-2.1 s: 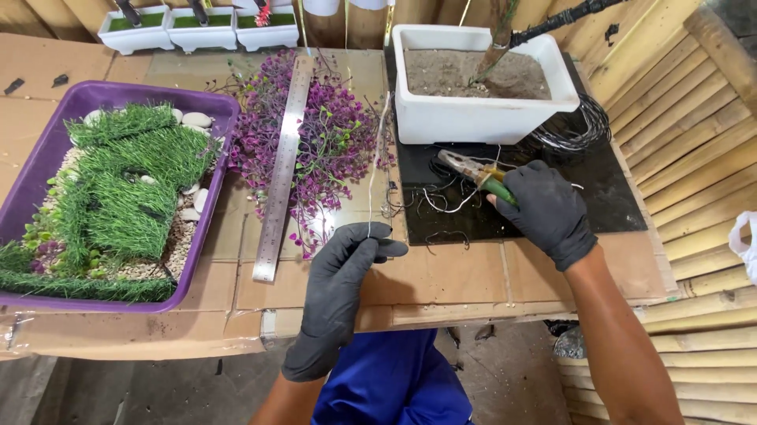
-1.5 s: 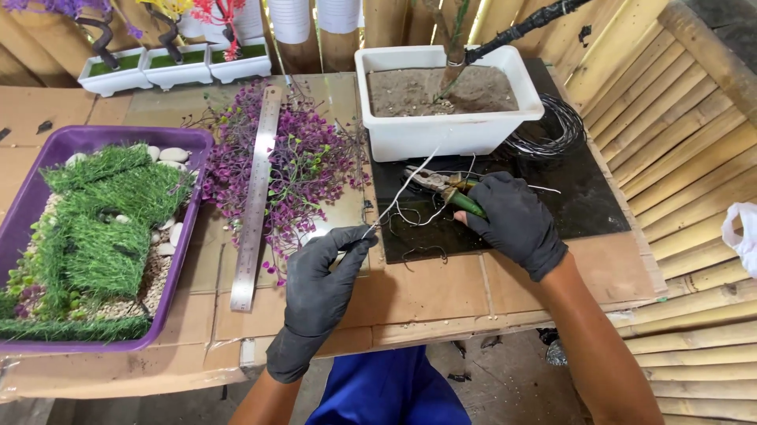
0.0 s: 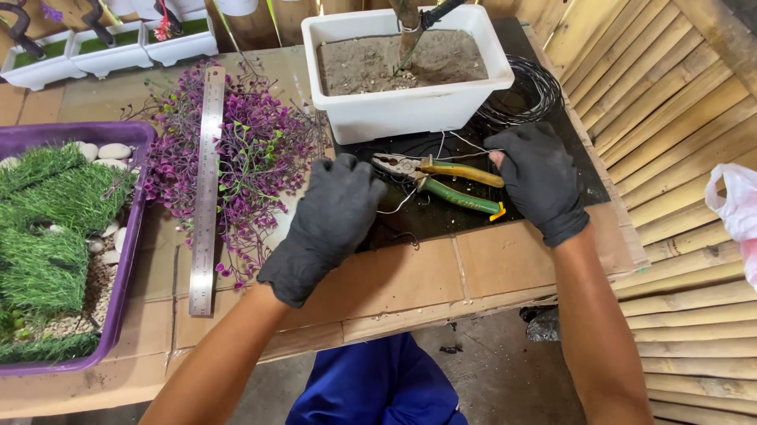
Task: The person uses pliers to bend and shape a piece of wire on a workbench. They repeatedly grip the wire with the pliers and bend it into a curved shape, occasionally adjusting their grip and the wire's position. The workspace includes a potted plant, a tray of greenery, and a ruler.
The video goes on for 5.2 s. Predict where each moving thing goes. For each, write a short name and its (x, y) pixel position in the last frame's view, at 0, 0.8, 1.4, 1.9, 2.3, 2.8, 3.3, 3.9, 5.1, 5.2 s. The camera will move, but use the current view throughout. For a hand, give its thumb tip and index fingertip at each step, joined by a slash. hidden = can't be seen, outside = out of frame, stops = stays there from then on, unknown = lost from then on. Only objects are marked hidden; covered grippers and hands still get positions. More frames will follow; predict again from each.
pliers with green and yellow handles: (428, 176) (428, 176) (428, 176) (428, 176) (428, 176) (428, 176) (424, 176) (501, 174) (430, 191) (430, 191)
straightened white wire: (438, 158) (482, 163) (483, 162) (610, 171) (562, 169) (544, 167) (517, 165) stops
thin white wire: (473, 144) (521, 144) (583, 168) (588, 159) (553, 159) (525, 165) stops
slim metal utility knife with yellow end: (498, 205) (498, 205) (498, 205) (498, 205) (498, 205) (498, 205) (498, 205) (498, 205) (508, 169) (516, 170)
left hand: (375, 195)/(370, 196) (381, 194)/(371, 200) (379, 202)/(366, 198) (377, 202)/(368, 194) (380, 200)/(367, 198) (377, 205)/(366, 200) (364, 202)/(357, 199) (337, 183)/(342, 183) (393, 206)/(391, 203) (389, 201)/(387, 198)
right hand: (487, 145)/(488, 140) (532, 159)/(538, 159) (490, 165)/(497, 165) (632, 173)/(623, 171) (552, 172)/(561, 168) (495, 155)/(499, 146) (440, 196)/(453, 170) (518, 198)/(525, 202) (514, 191)/(528, 179) (520, 201)/(524, 190)

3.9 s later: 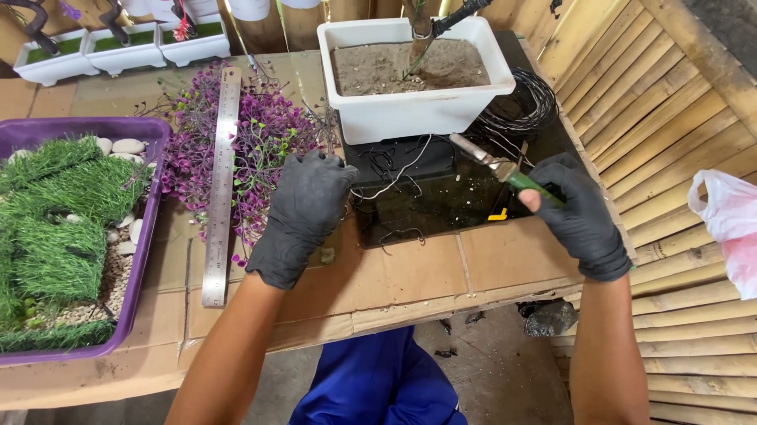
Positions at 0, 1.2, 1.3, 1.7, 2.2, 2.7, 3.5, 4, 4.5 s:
pliers with green and yellow handles: (504, 171) (435, 189) (435, 189) (435, 189) (435, 189) (435, 189) (435, 189) (435, 189) (426, 190)
curved white wire: (399, 175) (399, 175) (399, 175) (399, 175) (399, 175) (399, 175) (399, 175) (399, 175) (383, 203)
slim metal utility knife with yellow end: (518, 165) (509, 168) (517, 169) (541, 166) (604, 127) (565, 92) (519, 53) (522, 55) hidden
left hand: (347, 178)/(350, 180) (403, 200)/(401, 197) (399, 194)/(398, 192) (398, 192)/(396, 187) (384, 187)/(387, 184) (385, 187)/(388, 182) (386, 186)/(389, 177) (375, 182)/(376, 175) (369, 182)/(366, 176)
right hand: (520, 193)/(526, 198) (513, 191)/(526, 180) (519, 199)/(523, 189) (553, 179)/(555, 187) (606, 147)/(612, 127) (553, 97)/(536, 80) (529, 56)/(527, 45) (554, 44)/(549, 41) (442, 227)/(456, 216)

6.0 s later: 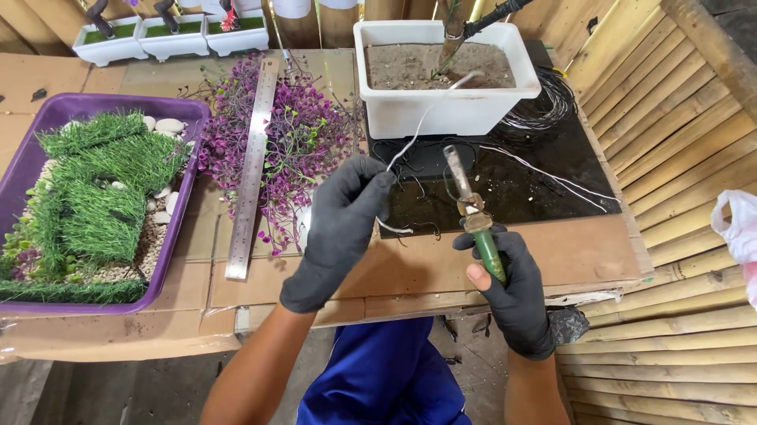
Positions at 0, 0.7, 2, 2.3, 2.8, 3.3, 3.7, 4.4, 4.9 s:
pliers with green and yellow handles: (474, 215) (479, 216) (432, 181) (439, 165) (508, 165) (486, 217) (472, 216) (458, 220) (497, 144)
curved white wire: (407, 146) (397, 190) (447, 158) (437, 159) (407, 162) (399, 175) (396, 186) (377, 198) (369, 218)
left hand: (390, 175)/(393, 180) (359, 206)/(360, 197) (432, 174)/(430, 172) (434, 185)/(432, 180) (402, 173)/(401, 164) (368, 195)/(374, 189) (359, 207)/(363, 190) (334, 211)/(340, 196) (331, 227)/(344, 211)
right hand: (471, 263)/(480, 252) (466, 260)/(472, 248) (429, 216)/(444, 206) (438, 202)/(453, 196) (494, 202)/(513, 202) (482, 253)/(480, 243) (470, 252)/(465, 254) (455, 263)/(441, 243) (453, 185)/(475, 195)

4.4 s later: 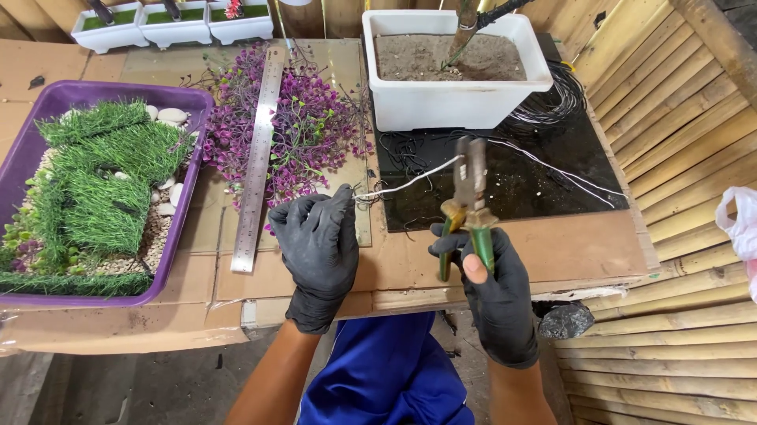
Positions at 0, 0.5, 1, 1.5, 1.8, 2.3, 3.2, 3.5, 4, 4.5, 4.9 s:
pliers with green and yellow handles: (468, 214) (508, 137) (501, 133) (484, 166) (452, 236) (453, 239) (439, 232) (440, 233) (432, 231) (426, 233) (432, 220)
curved white wire: (390, 190) (384, 209) (385, 209) (298, 200) (296, 174) (296, 175) (394, 186) (396, 184) (388, 182) (381, 185) (373, 181)
left hand: (342, 204)/(349, 189) (339, 220)/(353, 204) (353, 213)/(356, 195) (388, 205)/(397, 180) (375, 195)/(405, 172) (376, 204)/(411, 174) (360, 197)/(384, 179) (361, 201)/(382, 178) (367, 192)/(374, 172) (358, 195)/(371, 184) (341, 205)/(358, 172)
right hand: (466, 257)/(451, 237) (464, 178)/(486, 189) (467, 181)/(477, 187) (465, 204)/(458, 196) (447, 270)/(436, 262) (445, 270)/(446, 272) (434, 258)/(433, 260) (434, 255)/(437, 251) (426, 250)/(442, 263) (422, 254)/(424, 249) (427, 252)/(431, 249)

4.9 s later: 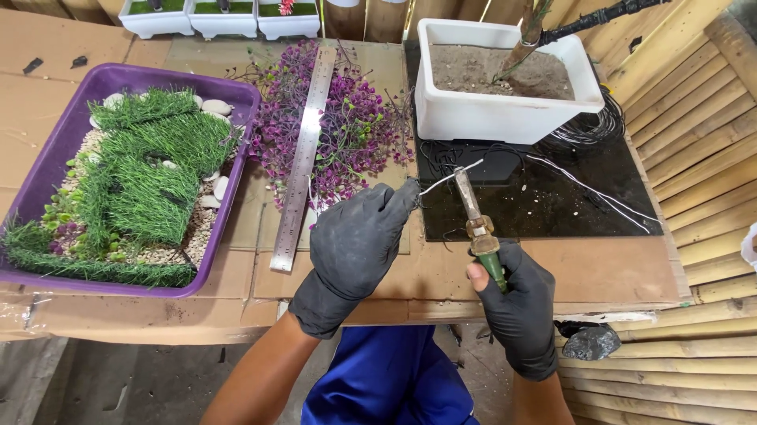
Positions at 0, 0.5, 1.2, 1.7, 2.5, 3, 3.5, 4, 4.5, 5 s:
pliers with green and yellow handles: (480, 233) (459, 239) (466, 246) (452, 240) (445, 252) (449, 247) (451, 240) (449, 242) stops
curved white wire: (426, 190) (420, 191) (422, 199) (437, 189) (433, 189) (453, 188) (461, 180) (473, 184) (482, 198) (488, 208)
left hand: (390, 211)/(412, 180) (397, 205)/(409, 176) (393, 211)/(406, 197) (393, 209)/(406, 192) (402, 211)/(401, 197) (394, 209)/(401, 204) (393, 198)/(407, 207) (390, 207)/(393, 198) (388, 203)/(393, 217) (391, 204)/(395, 219)
right hand: (473, 265)/(477, 262) (453, 267)/(453, 262) (459, 271)/(456, 275) (448, 266)/(449, 271) (445, 280)/(438, 276) (444, 270)/(444, 254) (444, 262)/(465, 276) (445, 265)/(449, 267) (439, 269)/(457, 282) (445, 267)/(463, 278)

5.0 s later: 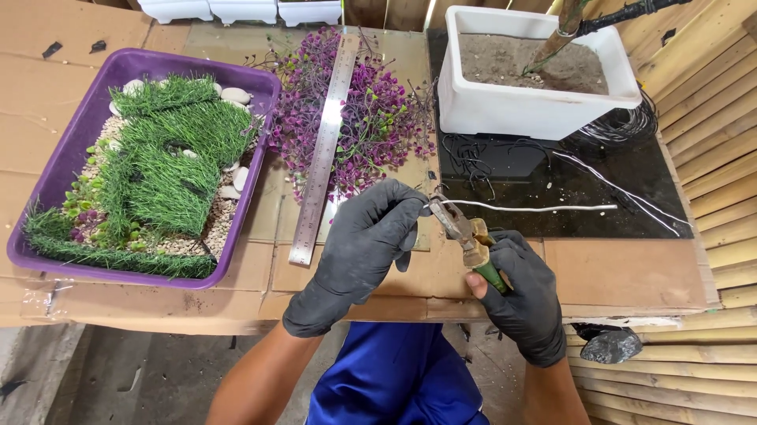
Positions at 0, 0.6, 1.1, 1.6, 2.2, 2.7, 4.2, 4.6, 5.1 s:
pliers with green and yellow handles: (474, 247) (469, 254) (477, 269) (575, 178) (519, 248) (505, 251) (514, 263) (515, 249) (505, 242)
curved white wire: (520, 209) (530, 190) (482, 157) (437, 126) (492, 194) (487, 195) (490, 210) (472, 195) (478, 186)
left hand: (417, 201)/(421, 217) (422, 204)/(425, 219) (487, 217)/(504, 158) (423, 132)/(419, 126) (449, 209)/(466, 201) (454, 224)/(468, 215) (460, 236)/(471, 248) (451, 216)/(466, 204) (457, 213)/(467, 209)
right hand: (470, 268)/(488, 279) (465, 279)/(469, 280) (483, 290)/(494, 293) (562, 219)/(571, 224) (505, 278)/(524, 272) (497, 279)/(516, 275) (508, 286)/(514, 284) (503, 274)/(513, 270) (497, 268)/(513, 275)

